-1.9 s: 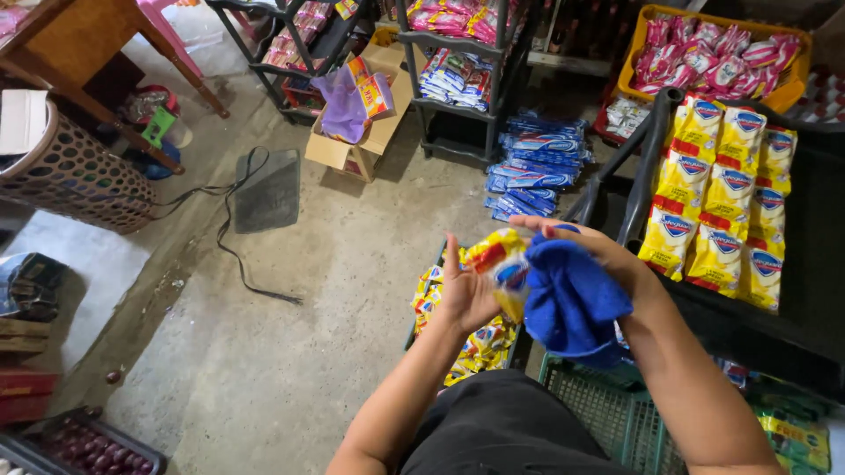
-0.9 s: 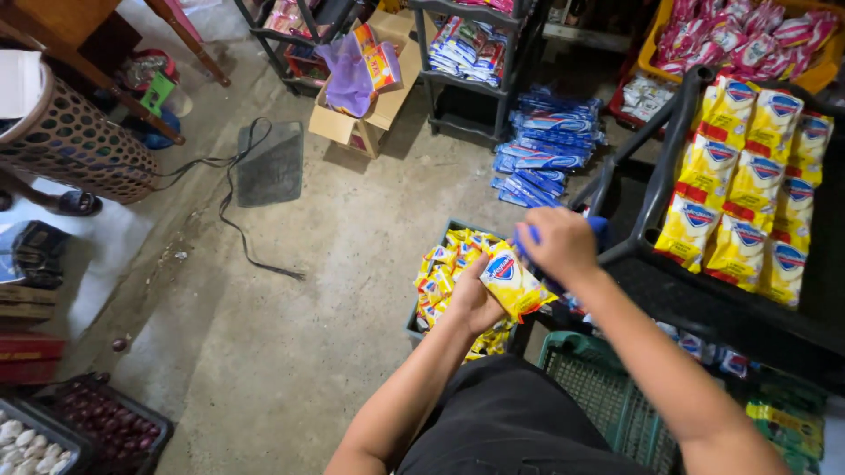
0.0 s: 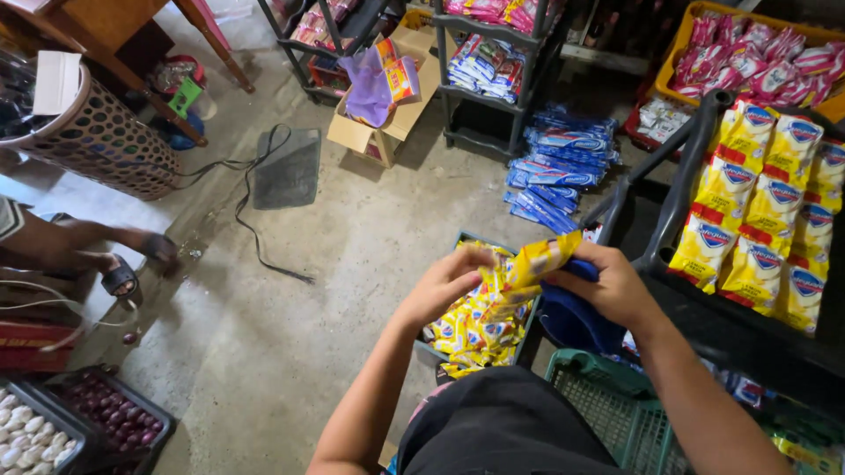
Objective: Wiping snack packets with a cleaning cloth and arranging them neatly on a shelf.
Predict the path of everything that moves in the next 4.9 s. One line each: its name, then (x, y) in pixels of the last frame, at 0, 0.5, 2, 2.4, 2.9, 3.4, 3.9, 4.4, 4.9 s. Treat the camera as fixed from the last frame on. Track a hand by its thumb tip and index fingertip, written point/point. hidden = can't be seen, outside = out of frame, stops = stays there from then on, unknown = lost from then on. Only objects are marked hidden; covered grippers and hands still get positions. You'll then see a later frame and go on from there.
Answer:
blue cleaning cloth: (578, 310) (607, 297) (582, 244) (614, 309) (597, 295) (588, 267) (549, 262) (547, 264) (597, 272)
strip of three yellow Safeguard packets: (531, 269) (531, 247) (547, 247) (558, 258) (542, 251) (536, 262) (525, 248) (523, 258) (527, 260)
left hand: (481, 278)/(495, 261) (523, 235)/(543, 197) (526, 223)/(549, 224) (552, 237)/(591, 223) (467, 236)/(555, 196) (480, 238)/(552, 243) (464, 229)/(538, 227) (463, 232)/(537, 229) (470, 235)/(531, 229)
right hand: (549, 280)/(538, 262) (597, 255)/(593, 237) (563, 236)/(585, 229) (584, 290)/(587, 246) (555, 282)/(558, 249) (554, 208)/(560, 191) (519, 267)/(538, 258) (528, 246)/(542, 241) (584, 229)/(584, 225)

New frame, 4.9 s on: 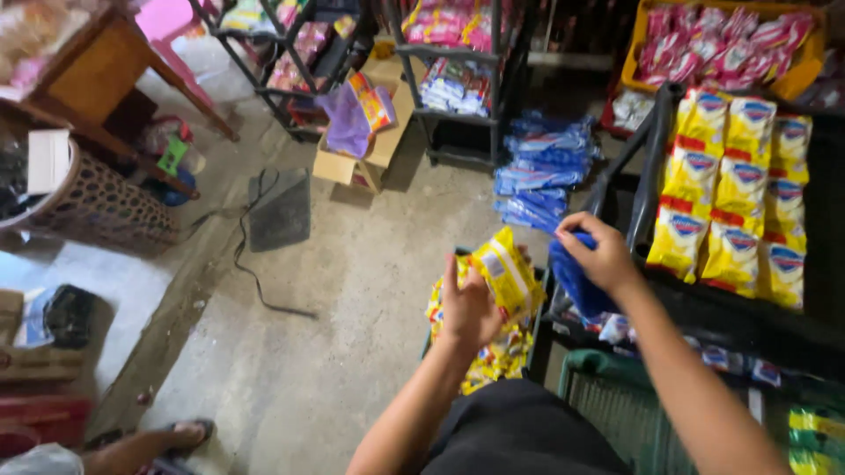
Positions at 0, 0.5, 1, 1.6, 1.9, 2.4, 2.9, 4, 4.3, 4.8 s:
blue cleaning cloth: (578, 277) (568, 326) (575, 328) (566, 331) (565, 316) (526, 268) (537, 278) (613, 312) (592, 355) (589, 342)
strip of three yellow Safeguard packets: (506, 274) (499, 262) (524, 285) (525, 282) (528, 266) (504, 246) (512, 254) (507, 291) (510, 277) (525, 296)
left hand: (446, 256)/(507, 243) (423, 232)/(495, 217) (484, 264)/(538, 265) (491, 263)/(543, 274) (510, 272)/(526, 269) (485, 255)/(529, 250) (453, 248)/(514, 239) (470, 252)/(530, 257) (480, 242)/(529, 243) (483, 246)/(538, 259)
right hand: (560, 237)/(560, 232) (533, 315)/(529, 288) (536, 303)/(540, 269) (539, 297)/(547, 266) (539, 291)/(551, 256) (509, 287)/(528, 271) (493, 291)/(497, 279) (567, 265)/(564, 233) (557, 352)/(535, 300) (551, 294)/(538, 272)

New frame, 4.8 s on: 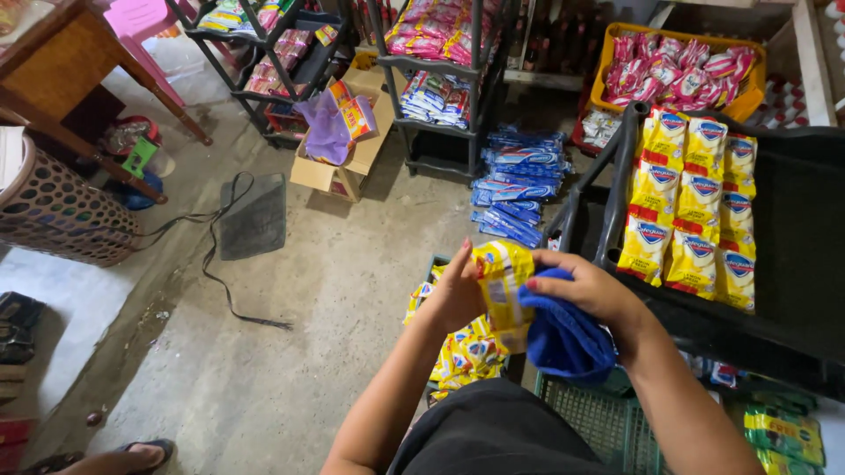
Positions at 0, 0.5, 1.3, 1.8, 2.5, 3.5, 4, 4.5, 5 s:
blue cleaning cloth: (568, 332) (554, 319) (533, 268) (524, 260) (591, 324) (567, 342) (548, 342) (520, 327) (519, 300)
strip of three yellow Safeguard packets: (507, 290) (507, 278) (498, 298) (496, 301) (490, 295) (497, 312) (491, 339) (488, 336) (491, 329)
left hand: (468, 242)/(519, 256) (482, 247)/(524, 268) (464, 242)/(516, 255) (453, 260)/(499, 277) (437, 254)/(497, 261) (469, 272)/(515, 288) (488, 311)/(503, 324) (488, 306)/(507, 317) (452, 273)/(509, 296)
right hand: (532, 288)/(519, 268) (539, 248)/(525, 245) (482, 286)/(492, 277) (481, 284)/(492, 277) (543, 297)/(535, 286) (539, 267)/(524, 293) (523, 275)/(522, 297) (498, 287)/(503, 279) (471, 308)/(482, 305)

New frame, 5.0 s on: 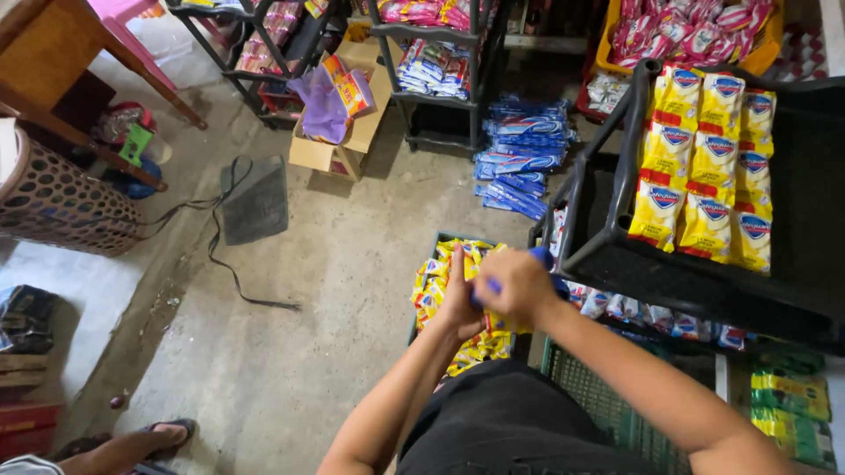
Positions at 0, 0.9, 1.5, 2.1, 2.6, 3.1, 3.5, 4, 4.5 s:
blue cleaning cloth: (526, 274) (523, 269) (549, 306) (545, 295) (570, 296) (585, 284) (533, 317) (525, 345) (519, 338)
strip of three yellow Safeguard packets: (499, 306) (490, 286) (499, 275) (509, 242) (546, 228) (544, 250) (478, 284) (485, 258) (529, 252)
left hand: (457, 251)/(516, 272) (433, 251)/(503, 261) (471, 255)/(501, 257) (467, 285)/(489, 304) (497, 296)/(483, 265) (457, 305)/(459, 318) (431, 283)/(428, 305) (516, 220)/(475, 241) (546, 236)/(500, 254)
right hand: (477, 286)/(488, 282) (496, 266)/(503, 265) (514, 298)/(502, 254) (520, 246)/(513, 243) (555, 234)/(543, 229) (605, 207)/(593, 221) (537, 253)/(519, 265) (502, 295)/(492, 297) (525, 267)/(492, 261)

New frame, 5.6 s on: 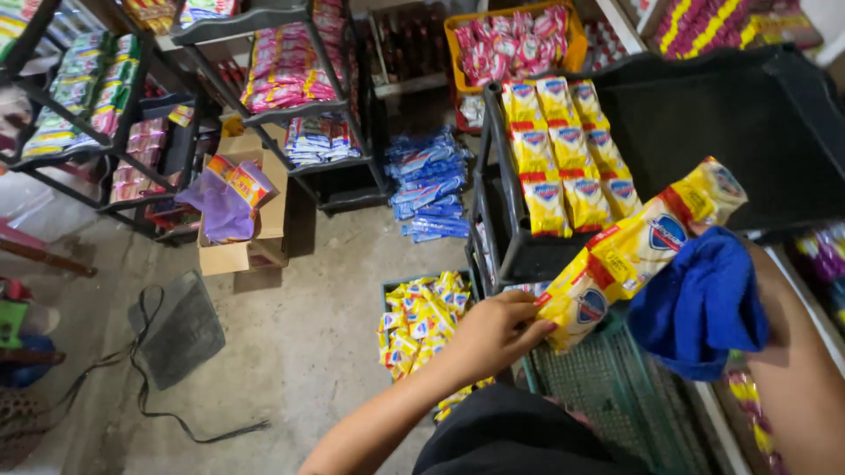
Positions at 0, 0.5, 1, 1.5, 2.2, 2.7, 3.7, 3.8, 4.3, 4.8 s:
blue cleaning cloth: (700, 306) (715, 194) (654, 165) (646, 164) (655, 146) (732, 213) (734, 215) (727, 214) (697, 201) (682, 186)
strip of three yellow Safeguard packets: (644, 247) (646, 175) (603, 166) (596, 171) (596, 161) (601, 166) (606, 164) (608, 162) (623, 189) (629, 186)
left hand: (552, 330)/(543, 328) (645, 255)/(611, 259) (647, 224)/(614, 204) (649, 217)/(619, 194) (670, 230)/(647, 181) (657, 262)/(661, 286) (631, 220)/(667, 238) (635, 216)/(669, 228) (672, 251)/(678, 265) (664, 237)/(682, 253)
right hand: (720, 227)/(702, 231) (687, 136)/(677, 141) (611, 129)/(595, 132) (606, 121)/(595, 115) (614, 124)/(586, 122) (669, 187)/(652, 198) (674, 167)/(665, 186) (672, 162)/(659, 183) (638, 159)/(623, 178) (634, 147)/(618, 146)

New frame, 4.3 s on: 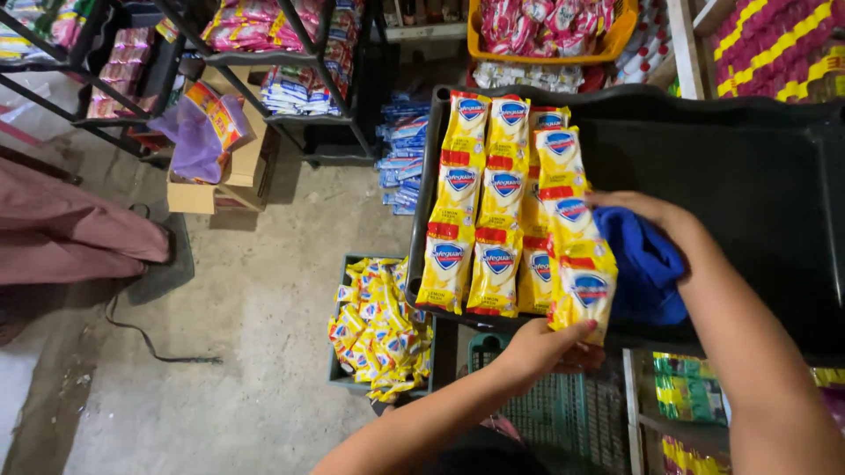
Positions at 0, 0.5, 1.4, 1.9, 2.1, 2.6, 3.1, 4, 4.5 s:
blue cleaning cloth: (640, 267) (641, 237) (647, 241) (642, 248) (638, 242) (632, 239) (632, 229) (653, 227) (687, 410)
strip of three yellow Safeguard packets: (573, 224) (588, 218) (588, 203) (589, 201) (590, 202) (589, 200) (588, 194) (585, 202) (585, 202)
left hand: (585, 322)/(592, 335) (592, 296)/(611, 316) (628, 366)/(611, 298) (615, 368)/(620, 306) (616, 368)/(611, 310) (629, 363)/(634, 294) (634, 331)/(615, 261) (627, 347)/(620, 284) (418, 388)/(415, 369)
right hand: (590, 200)/(574, 214) (600, 178)/(589, 167) (593, 192)/(587, 147) (606, 186)/(617, 162) (603, 174)/(605, 192) (592, 179)/(608, 173) (591, 172)/(599, 157) (620, 163)/(631, 145) (656, 318)/(637, 345)

